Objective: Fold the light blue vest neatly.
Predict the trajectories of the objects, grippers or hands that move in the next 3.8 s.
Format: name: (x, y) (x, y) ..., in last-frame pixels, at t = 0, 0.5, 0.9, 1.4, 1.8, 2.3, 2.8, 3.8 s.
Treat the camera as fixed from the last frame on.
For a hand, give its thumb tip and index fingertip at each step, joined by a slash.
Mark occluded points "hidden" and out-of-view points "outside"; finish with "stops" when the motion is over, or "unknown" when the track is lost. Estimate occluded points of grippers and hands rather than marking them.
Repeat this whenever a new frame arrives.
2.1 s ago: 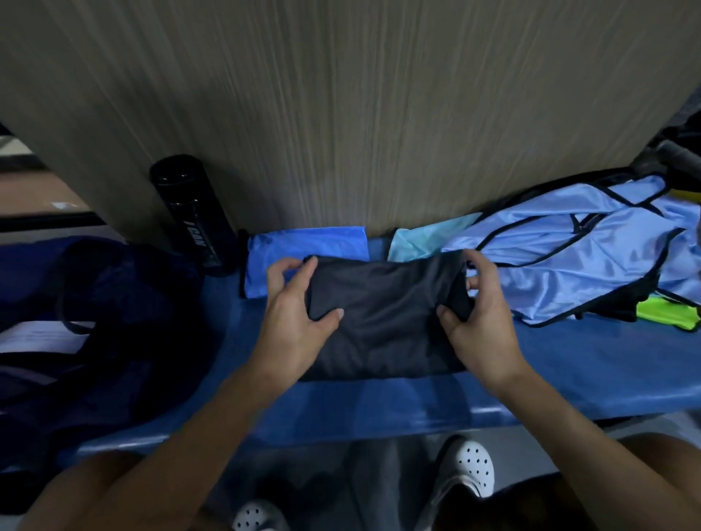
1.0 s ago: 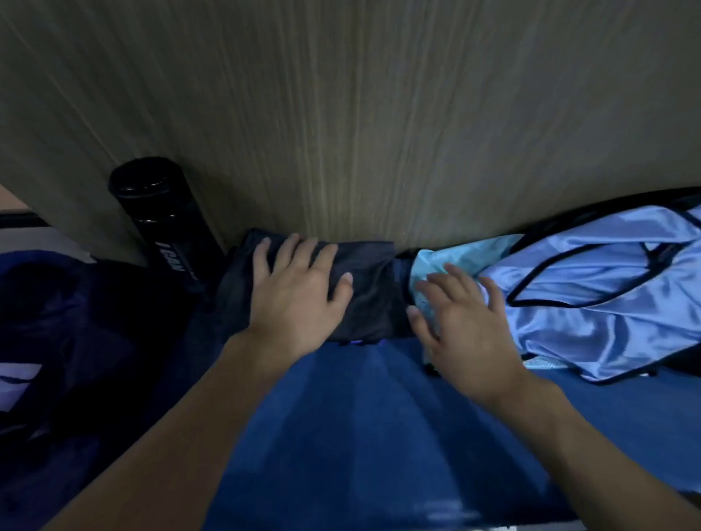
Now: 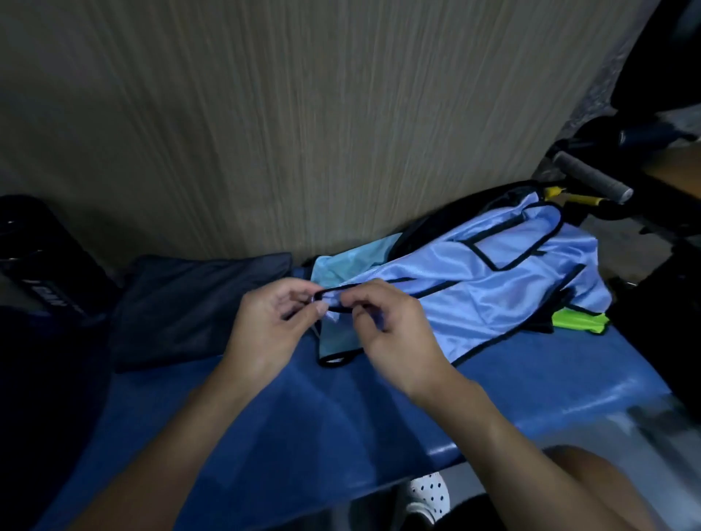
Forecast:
light blue vest with black trim: (482, 279) (420, 355) (426, 354) (419, 383) (404, 451) (370, 508) outside outside
left hand: (322, 306)/(325, 294) (182, 373)/(199, 371) (288, 414)/(298, 383) (327, 359)/(312, 329) (266, 376)/(249, 343) unknown
right hand: (360, 310)/(334, 303) (393, 363)/(391, 355) (350, 386)/(359, 392) (320, 308)/(324, 328) (286, 228)/(276, 268) (223, 404)/(269, 420) unknown

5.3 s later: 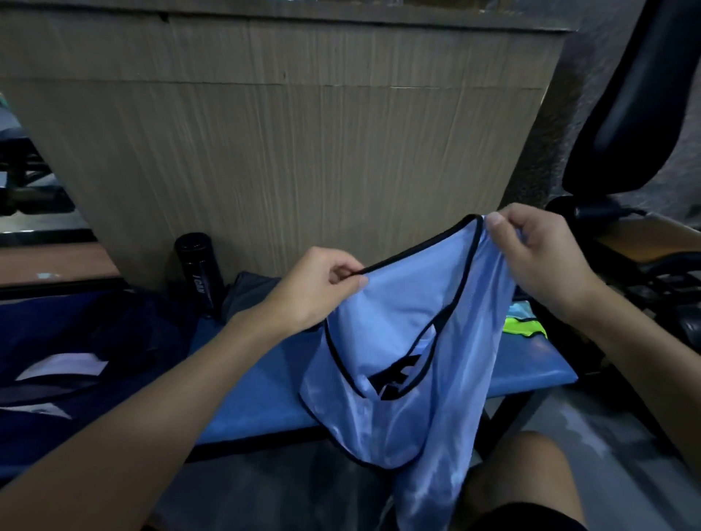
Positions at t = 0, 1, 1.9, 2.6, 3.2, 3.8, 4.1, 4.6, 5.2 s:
light blue vest with black trim: (414, 367) (437, 383) (445, 394) (434, 387) (437, 386) (428, 368) (414, 376) (418, 359) (408, 378)
left hand: (365, 279)/(368, 279) (418, 311)/(417, 296) (451, 325)/(466, 327) (433, 291)/(437, 286) (436, 289)/(429, 297) (383, 285)/(392, 284) (380, 264)/(395, 263) (364, 294)/(373, 291) (380, 269)/(397, 271)
right hand: (487, 214)/(492, 242) (489, 221)/(497, 239) (518, 226)/(515, 247) (471, 279)/(479, 296) (456, 262)/(467, 228) (489, 236)/(495, 232) (447, 263)/(470, 271) (506, 198)/(536, 232) (438, 260)/(445, 270)

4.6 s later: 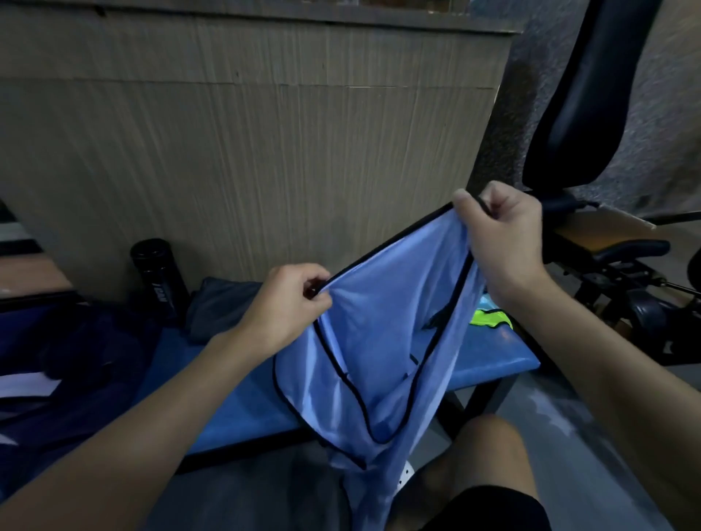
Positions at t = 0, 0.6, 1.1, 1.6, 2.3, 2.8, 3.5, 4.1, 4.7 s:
light blue vest with black trim: (378, 356) (369, 376) (389, 385) (392, 379) (399, 380) (402, 379) (393, 375) (395, 374) (380, 379)
left hand: (325, 294)/(334, 290) (338, 269)/(355, 270) (360, 268)/(364, 259) (381, 286)/(371, 269) (383, 224)/(383, 228) (409, 263)/(400, 253) (383, 245)/(371, 271) (386, 255)/(385, 269) (354, 255)/(385, 256)
right hand: (454, 194)/(483, 226) (394, 257)/(400, 267) (387, 285)/(381, 244) (423, 254)/(426, 268) (390, 288)/(400, 243) (418, 235)/(410, 259) (413, 256)/(419, 261) (418, 244)/(414, 263) (406, 264)/(407, 259)

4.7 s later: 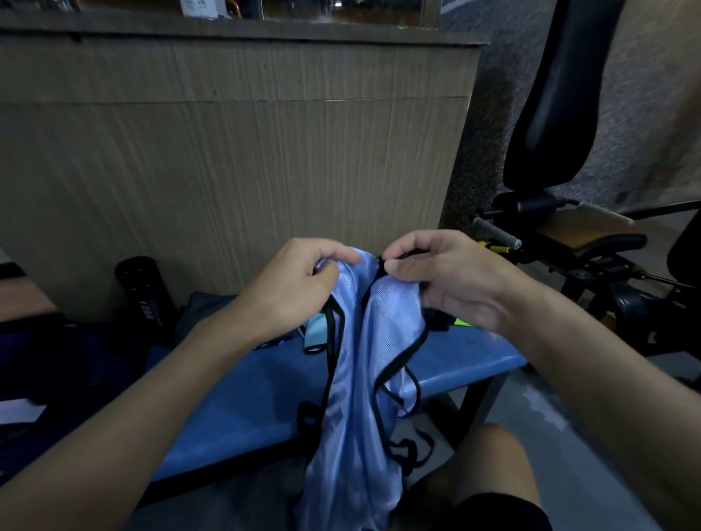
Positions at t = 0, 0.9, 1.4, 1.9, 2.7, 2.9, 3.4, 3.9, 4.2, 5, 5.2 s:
light blue vest with black trim: (364, 383) (361, 377) (358, 371) (359, 372) (400, 364) (398, 368) (343, 413) (320, 411) (341, 411) (333, 404) (340, 400)
left hand: (334, 263)/(363, 263) (346, 289)/(365, 254) (311, 280)/(345, 255) (311, 282)/(351, 256) (366, 307)/(352, 279) (354, 288)/(348, 290) (323, 320)/(318, 318) (305, 314)/(306, 309) (308, 325)/(293, 323) (318, 303)/(302, 274) (312, 305)/(286, 275)
right hand: (384, 269)/(384, 265) (378, 264)/(374, 268) (399, 260)/(401, 237) (380, 273)/(400, 278) (397, 241)/(413, 250) (397, 250)/(417, 261) (376, 310)/(379, 301) (354, 315)/(369, 323) (354, 313)/(377, 319) (353, 303)/(360, 307) (358, 301)/(359, 306)

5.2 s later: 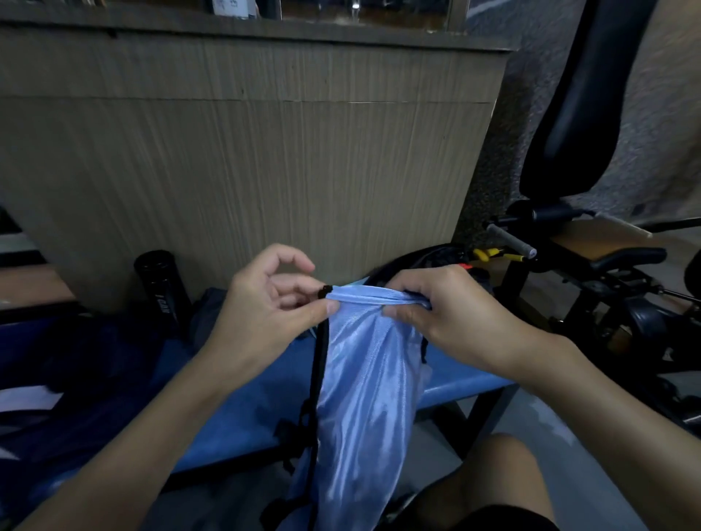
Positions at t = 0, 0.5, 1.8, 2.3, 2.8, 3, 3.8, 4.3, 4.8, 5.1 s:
light blue vest with black trim: (364, 405) (391, 394) (345, 354) (351, 299) (392, 325) (391, 326) (375, 320) (345, 326) (335, 319) (334, 321)
left hand: (339, 308)/(314, 276) (372, 313)/(355, 263) (306, 307)/(305, 322) (370, 229)/(361, 230) (400, 279)/(394, 281) (402, 279)/(396, 280) (265, 350)/(268, 341) (260, 348)/(262, 347) (237, 311)/(241, 308) (242, 320)/(258, 318)
right hand: (383, 306)/(384, 311) (390, 277)/(395, 291) (457, 245)/(477, 267) (466, 250)/(473, 270) (463, 284)/(472, 278) (458, 290)/(476, 278) (312, 343)/(306, 332) (279, 354)/(282, 359) (280, 323)/(281, 327) (282, 321)/(281, 322)

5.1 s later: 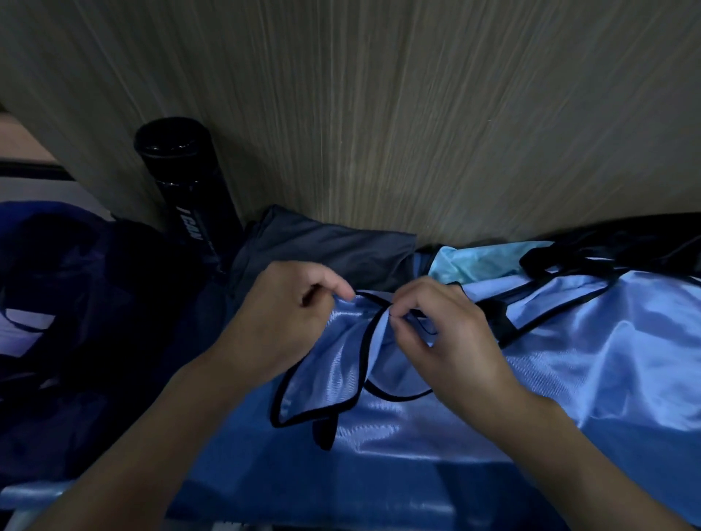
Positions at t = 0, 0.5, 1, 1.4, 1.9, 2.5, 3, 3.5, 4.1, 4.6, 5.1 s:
light blue vest with black trim: (520, 361) (527, 362) (531, 362) (539, 366) (568, 373) (574, 372) (571, 365) (607, 374) (577, 381) (490, 396) (506, 400)
left hand: (319, 292)/(349, 299) (383, 309)/(374, 294) (350, 292)/(362, 296) (381, 294)/(398, 285) (418, 321)/(430, 310) (410, 313)/(415, 311) (397, 344)/(388, 322) (388, 329)/(383, 334) (392, 319)/(400, 305) (273, 318)/(254, 335) (343, 383)/(345, 382)
right hand: (396, 318)/(395, 323) (389, 311)/(389, 299) (391, 410)/(394, 391) (418, 362)/(411, 361) (429, 338)/(435, 314) (455, 337)/(438, 317) (518, 409)/(483, 401) (504, 387)/(477, 362) (426, 305)/(391, 287) (353, 339)/(338, 303) (395, 391)/(393, 348)

